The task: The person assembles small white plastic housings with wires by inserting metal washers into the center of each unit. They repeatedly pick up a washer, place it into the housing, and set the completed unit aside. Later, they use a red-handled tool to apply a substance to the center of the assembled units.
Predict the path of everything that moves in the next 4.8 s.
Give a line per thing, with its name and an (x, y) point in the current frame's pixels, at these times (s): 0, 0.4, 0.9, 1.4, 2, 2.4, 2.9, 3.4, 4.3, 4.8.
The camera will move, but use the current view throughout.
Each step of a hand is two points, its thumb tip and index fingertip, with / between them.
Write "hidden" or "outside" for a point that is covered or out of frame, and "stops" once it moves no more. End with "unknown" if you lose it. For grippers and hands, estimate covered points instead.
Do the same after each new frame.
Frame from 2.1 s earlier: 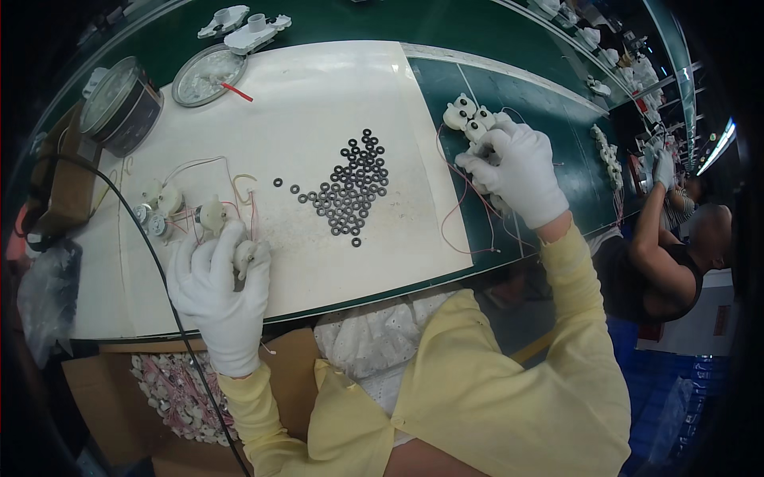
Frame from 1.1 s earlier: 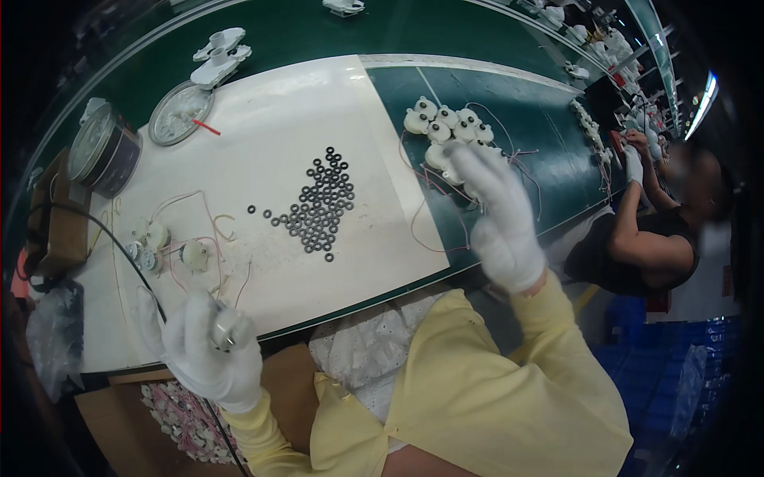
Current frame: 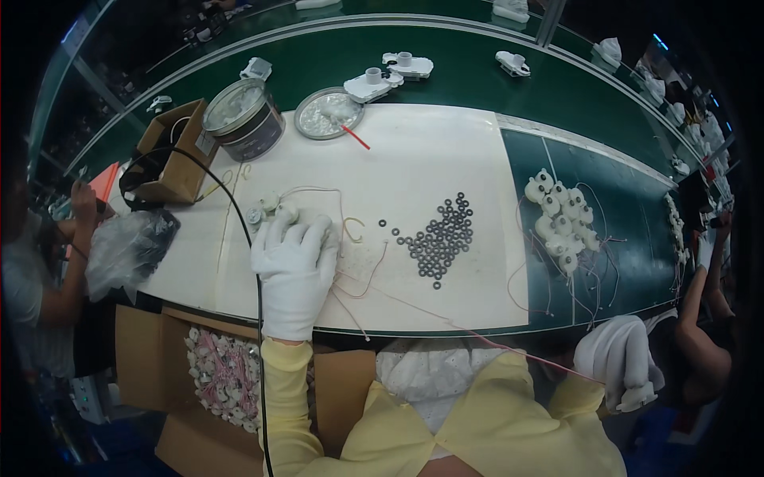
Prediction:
white round motor with wires: (635, 395) (637, 386) (597, 190) (522, 116) (466, 77) hidden hidden hidden (512, 274) (622, 308)
large white plastic housing: (372, 85) (372, 85) (372, 85) (370, 83) (419, 54) (543, 98) (553, 107) (567, 123) stops
left hand: (330, 240)/(325, 221) (326, 243)/(324, 220) (348, 268)/(343, 248) (352, 268)/(349, 247) (352, 272)/(347, 249) (347, 271)/(345, 247) (344, 273)/(344, 249) (353, 275)/(347, 253) (346, 273)/(342, 249) (346, 273)/(345, 248)
right hand: (661, 385)/(633, 396) (653, 379)/(631, 380) (587, 141)/(557, 166) (401, 72)/(421, 87) (452, 56)/(454, 65) (558, 99)/(558, 114) (487, 69)/(490, 87) (340, 104)/(359, 109) (507, 298)/(500, 262) (616, 345)/(598, 278)

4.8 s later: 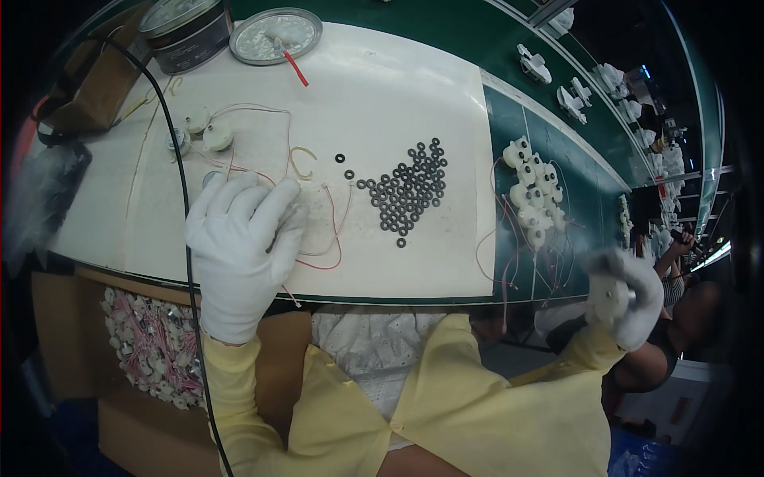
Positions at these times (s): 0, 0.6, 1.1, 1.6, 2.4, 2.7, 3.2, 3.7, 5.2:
white round motor with wires: (610, 298) (451, 233) (469, 218) (467, 207) (465, 221) (465, 227) (543, 284) (494, 233) (510, 179)
left hand: (288, 218)/(292, 186) (291, 215)/(290, 187) (291, 214)/(290, 186) (291, 219)/(292, 186) (292, 216)/(292, 185) (291, 216)/(291, 185) (306, 252)/(268, 198) (495, 252)/(510, 215) (280, 226)/(271, 195)
right hand: (599, 332)/(591, 263) (436, 244)/(449, 217) (464, 222)/(462, 204) (467, 211)/(461, 193) (488, 230)/(467, 220) (481, 239)/(465, 221) (551, 295)/(537, 250) (517, 244)/(529, 216) (568, 292)/(554, 272)

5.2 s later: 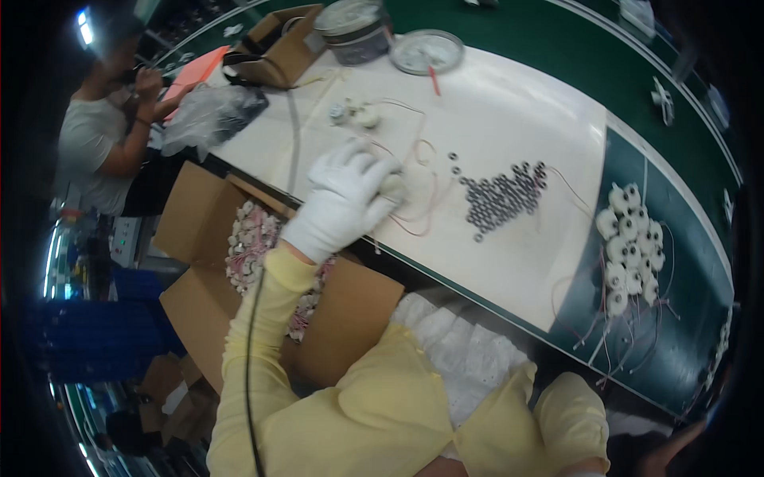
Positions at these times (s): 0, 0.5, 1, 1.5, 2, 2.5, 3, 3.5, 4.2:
white round motor with wires: (389, 187) (338, 171) (515, 294) (581, 397) (520, 274) (511, 255) (497, 247) (504, 280) (538, 280)
white round motor with wires: (358, 143) (358, 143) (364, 141) (371, 138) (378, 136) (368, 141) (363, 137) (361, 142) (362, 149)
left hand: (397, 194)/(397, 168) (358, 184)/(349, 154) (442, 188)/(450, 137) (379, 138)/(378, 109) (378, 137)/(377, 110) (384, 136)/(381, 110) (385, 137)/(379, 109) (383, 132)/(369, 101) (379, 145)/(378, 118)
right hand: (624, 371)/(621, 342) (554, 416)/(524, 332) (532, 282)/(509, 262) (583, 400)/(584, 355) (517, 292)/(537, 271) (514, 274)/(519, 241) (504, 263)/(505, 230) (504, 299)/(511, 273) (525, 290)/(548, 261)

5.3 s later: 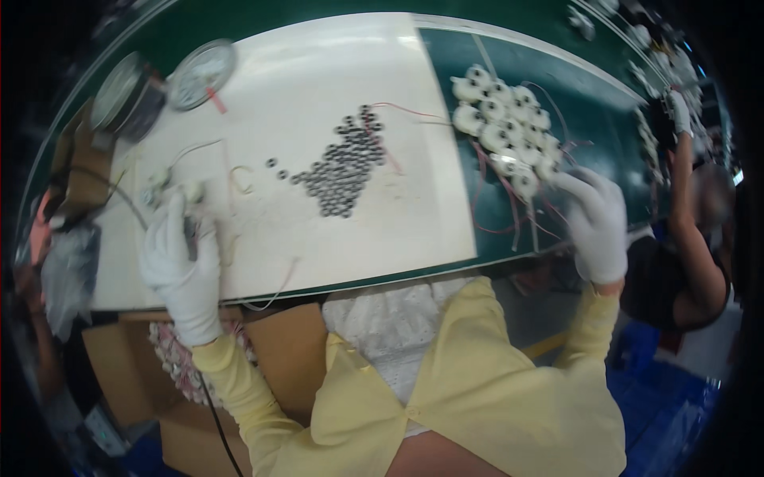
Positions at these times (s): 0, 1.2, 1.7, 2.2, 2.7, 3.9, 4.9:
white round motor with wires: (192, 230) (446, 253) (420, 215) (390, 201) (386, 206) (425, 205) (450, 221)
white round motor with wires: (191, 191) (218, 214) (219, 221) (220, 221) (223, 219) (219, 219) (218, 224)
left hand: (200, 222)/(181, 192) (234, 206)/(203, 171) (234, 216)/(206, 179) (236, 218)/(208, 182) (236, 217)/(208, 182) (233, 215)/(203, 179) (234, 221)/(202, 188)
right hand: (575, 196)/(565, 177) (420, 275)/(411, 236) (416, 217)/(403, 182) (391, 206)/(380, 176) (396, 211)/(375, 193) (446, 201)/(410, 201) (460, 212)/(438, 193)

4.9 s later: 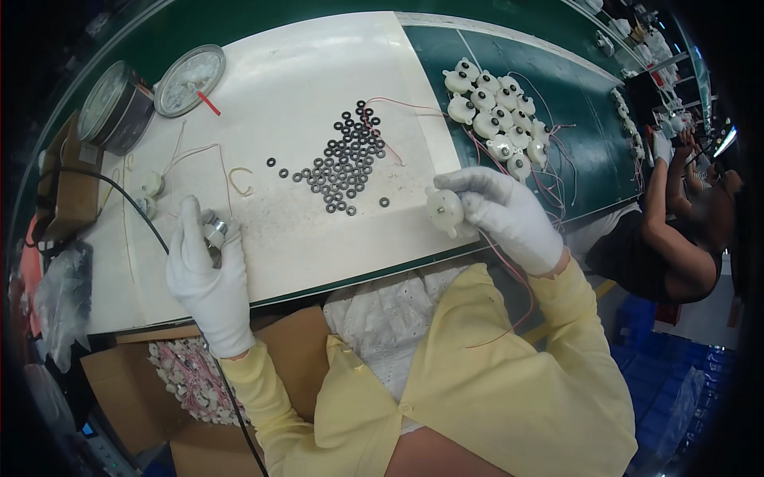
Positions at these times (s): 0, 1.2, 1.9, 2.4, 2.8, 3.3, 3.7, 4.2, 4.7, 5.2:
white round motor with wires: (445, 210) (406, 192) (418, 184) (424, 182) (422, 186) (436, 209) (632, 173) (574, 141) (549, 118) (546, 119)
left hand: (229, 228)/(195, 196) (237, 234)/(201, 197) (231, 227)/(200, 192) (234, 228)/(202, 192) (234, 228)/(203, 191) (229, 231)/(199, 197) (227, 234)/(194, 201) (218, 235)/(190, 205) stops
right hand: (454, 199)/(431, 184) (427, 193)/(406, 186) (421, 192)/(407, 176) (441, 181)/(413, 172) (434, 188)/(412, 177) (436, 226)/(423, 185) (652, 163)/(607, 142) (593, 114)/(561, 103) (558, 134)/(530, 97) (546, 120)/(541, 104)

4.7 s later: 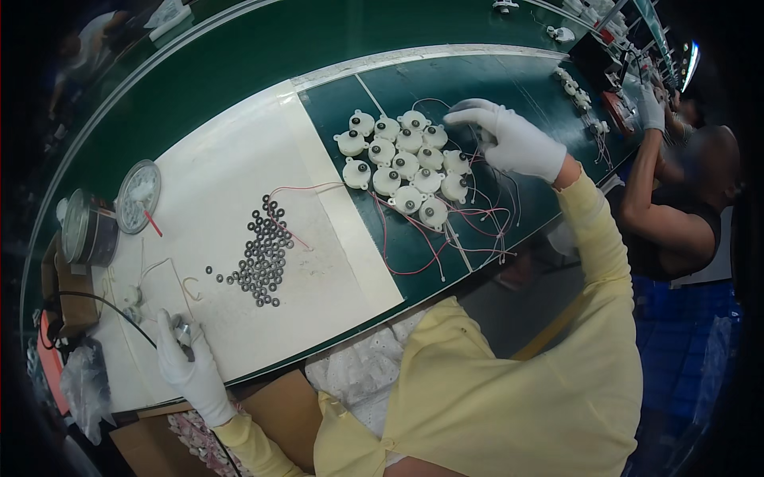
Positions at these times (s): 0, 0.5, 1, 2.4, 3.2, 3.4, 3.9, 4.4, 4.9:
white round motor with wires: (181, 328) (182, 330) (185, 330) (387, 330) (323, 267) (303, 259) (311, 245) (322, 273) (320, 272)
white round motor with wires: (132, 295) (132, 295) (132, 295) (131, 288) (196, 350) (204, 347) stops
left hand: (191, 328)/(164, 309) (191, 329)/(165, 310) (193, 328)/(166, 310) (136, 279)/(121, 275) (197, 337)/(177, 315) (216, 336)/(192, 321) stops
right hand: (490, 148)/(448, 119) (472, 138)/(465, 120) (481, 150)/(482, 147) (368, 318)/(359, 322) (334, 274)/(312, 251) (307, 261)/(290, 243) (317, 249)/(298, 233) (332, 277)/(307, 261) (323, 278)/(317, 246)

